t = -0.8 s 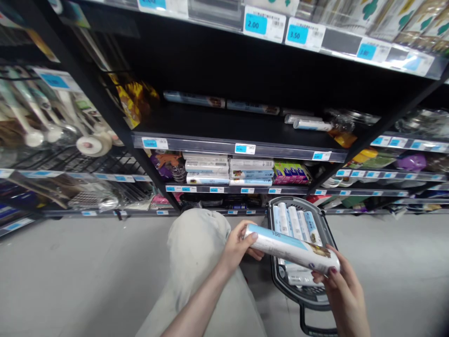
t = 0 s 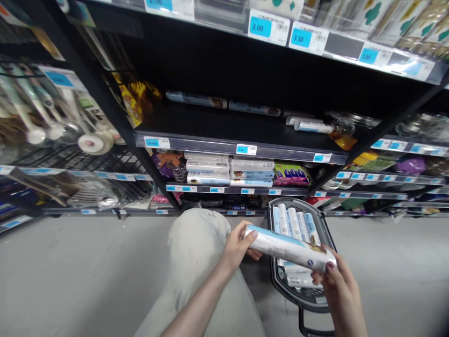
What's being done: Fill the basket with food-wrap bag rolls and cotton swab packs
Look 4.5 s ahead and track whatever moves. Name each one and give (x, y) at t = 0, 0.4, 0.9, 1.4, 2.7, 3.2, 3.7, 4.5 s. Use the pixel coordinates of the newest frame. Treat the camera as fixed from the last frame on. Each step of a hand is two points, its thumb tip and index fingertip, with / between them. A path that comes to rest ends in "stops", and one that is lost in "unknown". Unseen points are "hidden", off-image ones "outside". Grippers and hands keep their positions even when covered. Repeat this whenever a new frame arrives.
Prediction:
blue and white food-wrap bag roll: (290, 249) (290, 251) (291, 252) (292, 252) (292, 254) (296, 256) (296, 256) (293, 251)
left hand: (258, 230)/(254, 231) (271, 258)/(259, 226) (273, 257)/(259, 230) (272, 260)/(259, 231) (268, 250)/(256, 228) (272, 258)/(257, 240) (273, 265)/(261, 232) (272, 259)/(257, 228)
right hand: (328, 261)/(323, 247) (330, 259)/(322, 252) (331, 260)/(322, 257) (334, 262)/(325, 254) (330, 274)/(324, 254) (343, 278)/(323, 260) unknown

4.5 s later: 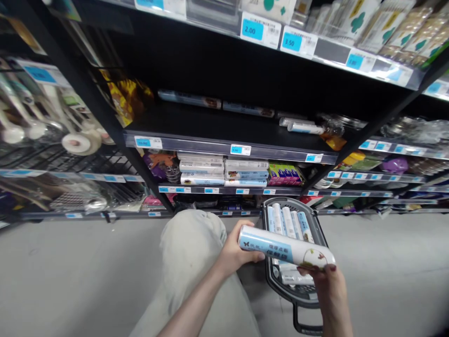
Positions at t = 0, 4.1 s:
blue and white food-wrap bag roll: (286, 249) (258, 256)
right hand: (326, 262)/(313, 252) (274, 271)/(276, 236)

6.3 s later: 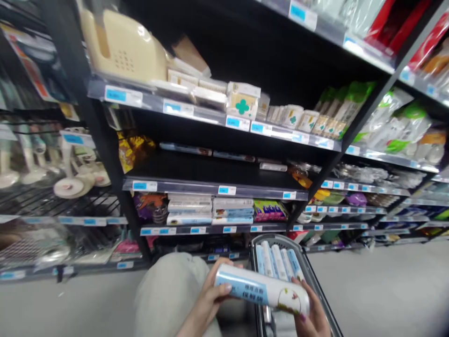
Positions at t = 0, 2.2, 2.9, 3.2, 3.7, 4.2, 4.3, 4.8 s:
blue and white food-wrap bag roll: (262, 289) (272, 299) (270, 292) (309, 315) hidden hidden hidden hidden
left hand: (231, 285)/(231, 265) (237, 283)/(235, 267) (238, 297)/(237, 277) (249, 308)/(249, 287) (245, 319)/(246, 308) (229, 201)/(230, 197) (224, 188)/(223, 183) (224, 176)/(213, 170)

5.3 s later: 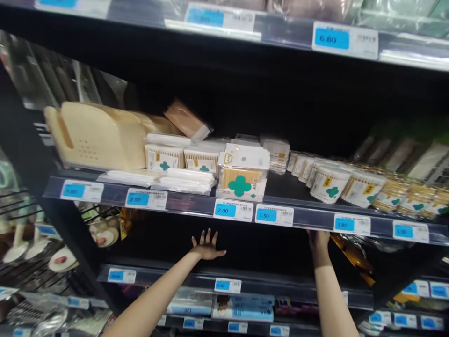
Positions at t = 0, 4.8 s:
left hand: (226, 252)/(216, 234) outside

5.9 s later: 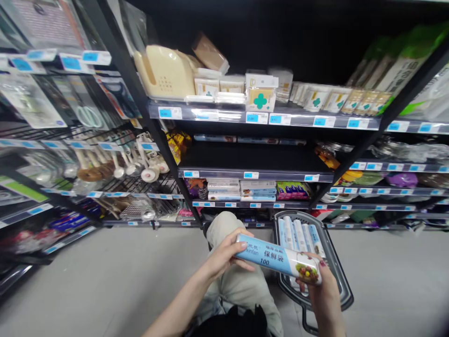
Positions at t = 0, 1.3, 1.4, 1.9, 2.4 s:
blue and white food-wrap bag roll: (279, 259) (280, 258) (281, 261) (281, 264) (291, 266)
left hand: (248, 245)/(251, 240) (241, 267)/(240, 237) (237, 257)/(239, 227) (236, 267)/(233, 239) (260, 257)/(260, 234)

